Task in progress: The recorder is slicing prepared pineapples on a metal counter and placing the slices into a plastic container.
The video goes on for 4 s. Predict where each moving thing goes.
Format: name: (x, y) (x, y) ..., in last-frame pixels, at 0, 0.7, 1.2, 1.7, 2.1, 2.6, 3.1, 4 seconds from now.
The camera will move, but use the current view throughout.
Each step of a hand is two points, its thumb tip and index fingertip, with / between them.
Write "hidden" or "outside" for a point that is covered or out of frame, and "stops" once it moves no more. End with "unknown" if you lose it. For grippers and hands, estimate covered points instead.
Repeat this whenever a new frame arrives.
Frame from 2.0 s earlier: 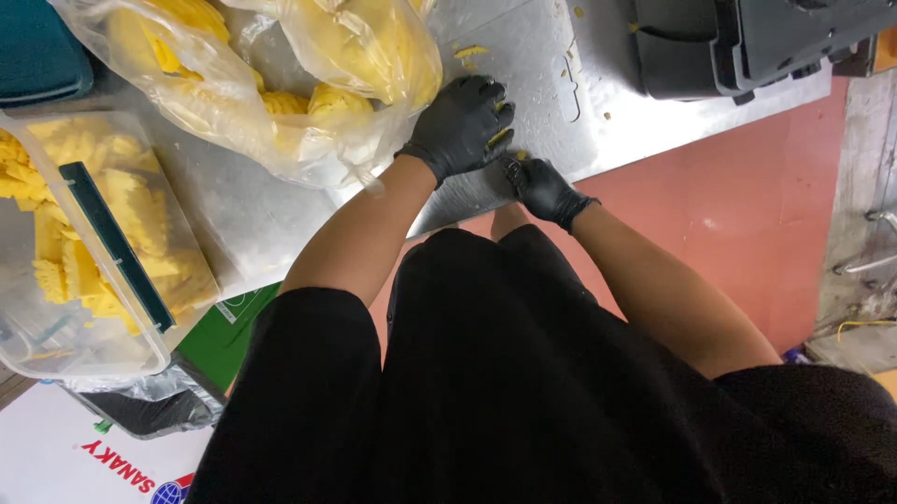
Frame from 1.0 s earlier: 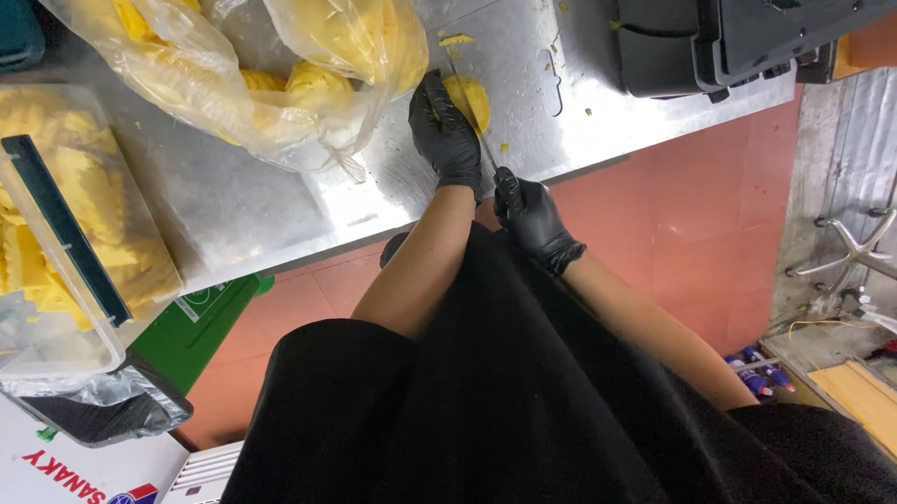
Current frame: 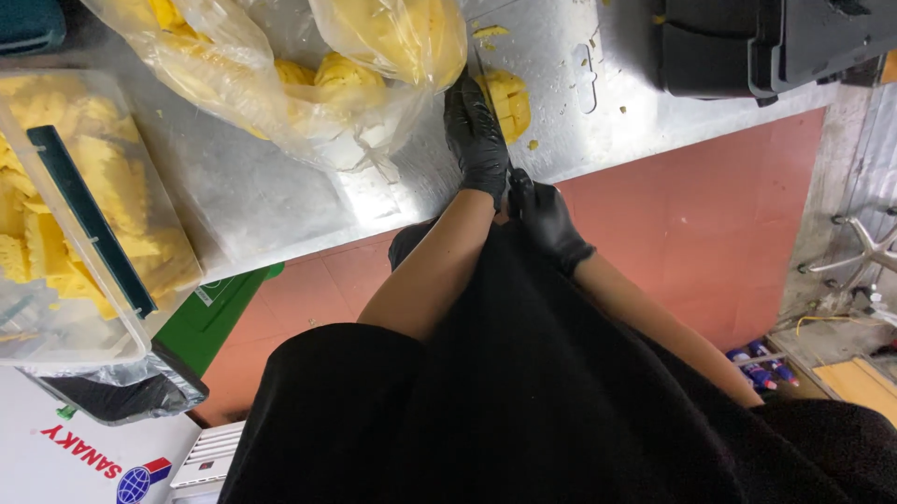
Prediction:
kitchen knife: (498, 123) (518, 174) (557, 126) (599, 52) (565, 85) (630, 170) (649, 136) (563, 131)
peeled pineapple: (505, 106) (504, 100) (515, 110) (7, 273) outside stops
peeled pineapple: hidden hidden hidden hidden hidden outside outside (501, 115)
left hand: (469, 91)/(464, 75) (526, 113)/(520, 69) (498, 87)/(477, 73) outside (25, 156)/(22, 126) outside outside (512, 100)/(485, 55)
right hand: (519, 178)/(513, 205) (537, 196)/(536, 217) (569, 167)/(547, 196) (610, 115)/(586, 157) (569, 157)/(546, 198) (605, 230)/(572, 258) (637, 204)/(602, 237) (573, 175)/(558, 200)

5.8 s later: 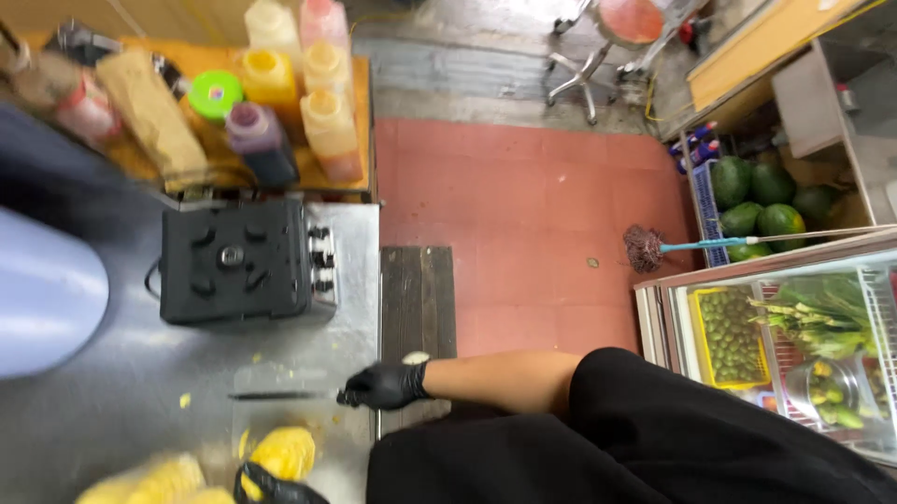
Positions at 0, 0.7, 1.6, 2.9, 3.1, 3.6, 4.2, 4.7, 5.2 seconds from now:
kitchen knife: (292, 396) (265, 456) (367, 405) (329, 436) (331, 424) (337, 376) (294, 441) (329, 431) (301, 453)
peeled pineapple: (282, 456) (295, 429) (292, 431) (296, 430) (304, 425) (295, 435) (303, 426) (306, 426) (309, 430)
left hand: (253, 450)/(252, 450) (250, 466)/(242, 461) (269, 434)/(248, 467) (283, 437)/(253, 426) (294, 435)/(281, 434) (269, 437)/(251, 441) (257, 473)/(252, 465) (261, 475)/(257, 461) (265, 473)/(255, 462)
right hand: (344, 398)/(349, 402) (313, 450)/(329, 449) (396, 393)/(410, 389) (341, 434)/(357, 430) (347, 423)/(359, 420) (365, 373)/(392, 376) (334, 442)/(352, 449) (347, 435)/(362, 436) (341, 450)/(358, 450)

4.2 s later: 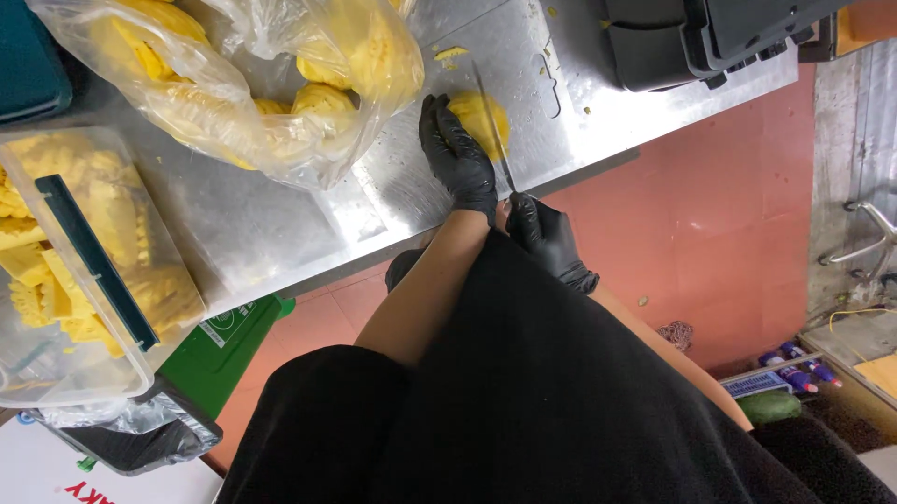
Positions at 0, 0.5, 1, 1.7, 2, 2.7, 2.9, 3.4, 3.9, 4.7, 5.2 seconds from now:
kitchen knife: (498, 143) (488, 160) (479, 151) (493, 181) (494, 187) (573, 145) (560, 145) (601, 214) (613, 177) (585, 116) (567, 116)
peeled pineapple: (479, 125) (479, 128) (473, 131) (476, 132) (473, 131) (276, 217) outside (67, 315) stops
bunch of pineapple slices: hidden hidden (567, 56) (567, 56) (567, 56) (567, 56) (567, 56) (567, 56) (579, 57) (558, 44) (535, 49)
left hand: (444, 112)/(441, 97) (444, 118)/(446, 99) (443, 118)/(440, 95) (503, 142)/(491, 99) (490, 130)/(487, 92) (205, 254)/(142, 224) outside (506, 100)/(492, 52) (584, 42)/outside (583, 64)/outside (558, 80)/(571, 20)
right hand: (522, 196)/(508, 212) (497, 186)/(493, 197) (507, 203)/(501, 213) (496, 191)/(498, 213) (501, 196)/(499, 211) (595, 201)/(589, 216) (585, 190)/(584, 208) (609, 254)/(626, 262) (624, 219)/(638, 229) (588, 148)/(604, 156) (574, 154)/(593, 163)

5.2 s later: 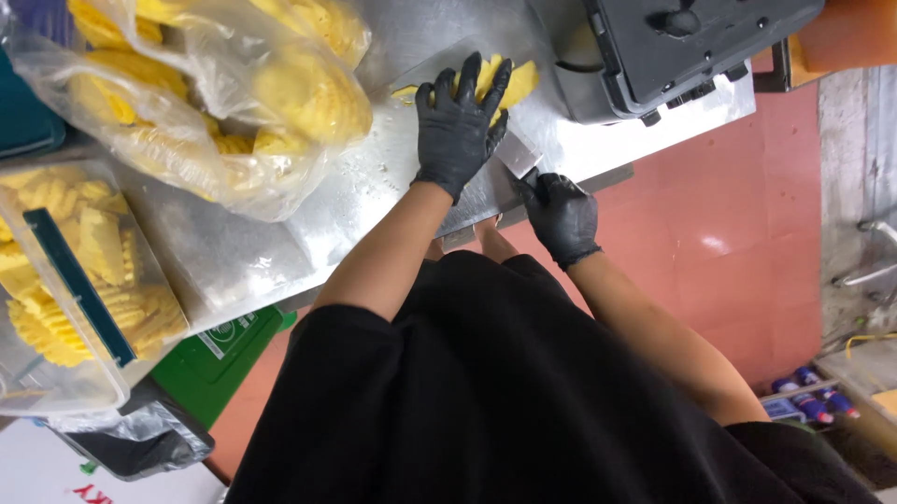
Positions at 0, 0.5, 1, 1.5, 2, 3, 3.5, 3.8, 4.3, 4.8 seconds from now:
kitchen knife: (513, 151) (200, 214) outside (342, 46) (389, 99) (467, 145) (433, 151) (439, 152) (432, 175) (457, 182)
bunch of pineapple slices: (498, 84) (202, 90) (25, 271) stops
left hand: (501, 118)/(506, 65) (166, 190)/(63, 166) (19, 260)/outside (298, 53)/(287, 34) (272, 53)/(228, 1) (446, 168)/(416, 105) (420, 165)/(395, 127) (422, 165)/(394, 129) (402, 167)/(391, 141) (437, 186)/(444, 152)
right hand: (520, 187)/(540, 196) (251, 256)/(271, 249) (75, 216)/(102, 202) (357, 151)/(372, 162) (386, 186)/(402, 213) (491, 197)/(486, 226) (463, 200)/(464, 210) (464, 193)/(467, 212) (459, 211)/(465, 221) (472, 185)/(469, 184)

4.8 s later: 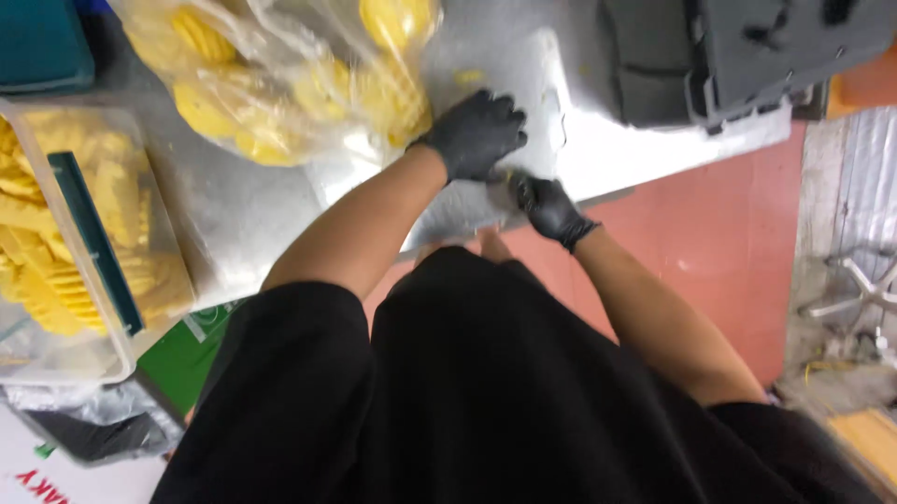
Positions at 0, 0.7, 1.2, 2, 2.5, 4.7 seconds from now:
kitchen knife: (505, 174) (515, 138) (493, 155) (507, 198) (521, 193) (541, 125)
peeled pineapple: (491, 135) (491, 127) (491, 128) (497, 138) (470, 106) hidden
left hand: (494, 173)/(507, 140) (473, 97)/(473, 84) (463, 105)/(464, 88) (523, 152)/(519, 120) (503, 113)/(486, 102) unknown
right hand: (520, 178)/(514, 177) (529, 185)/(520, 211) (504, 184)/(502, 212) (507, 194)/(502, 206) (539, 234)/(534, 229) (537, 189)/(531, 219)

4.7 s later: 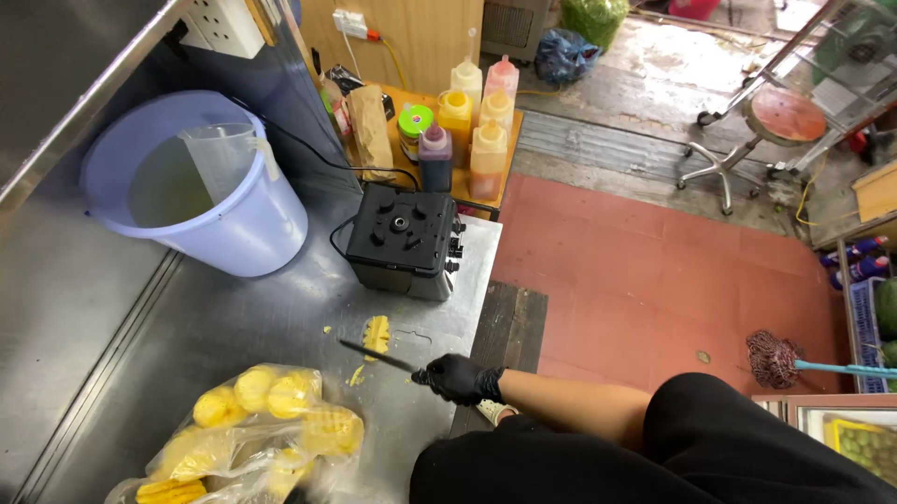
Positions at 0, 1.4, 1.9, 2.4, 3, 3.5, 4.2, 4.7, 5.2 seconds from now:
kitchen knife: (384, 358) (383, 345) (367, 361) (345, 383) (378, 365) (386, 367) (404, 329) (408, 326) (414, 317)
ridged pineapple slice: (376, 336) outside outside outside outside outside hidden hidden hidden
peeled pineapple: hidden hidden (303, 460) (303, 460) (277, 447) (254, 435) (282, 461) (216, 470) (388, 386)
right hand: (418, 380)/(438, 393) (431, 357)/(418, 357) (351, 435)/(374, 449) (370, 397)/(389, 421) (406, 373)/(420, 399) (417, 380)/(430, 403) (432, 348)/(447, 367) (434, 345)/(454, 367) (444, 336)/(460, 349)

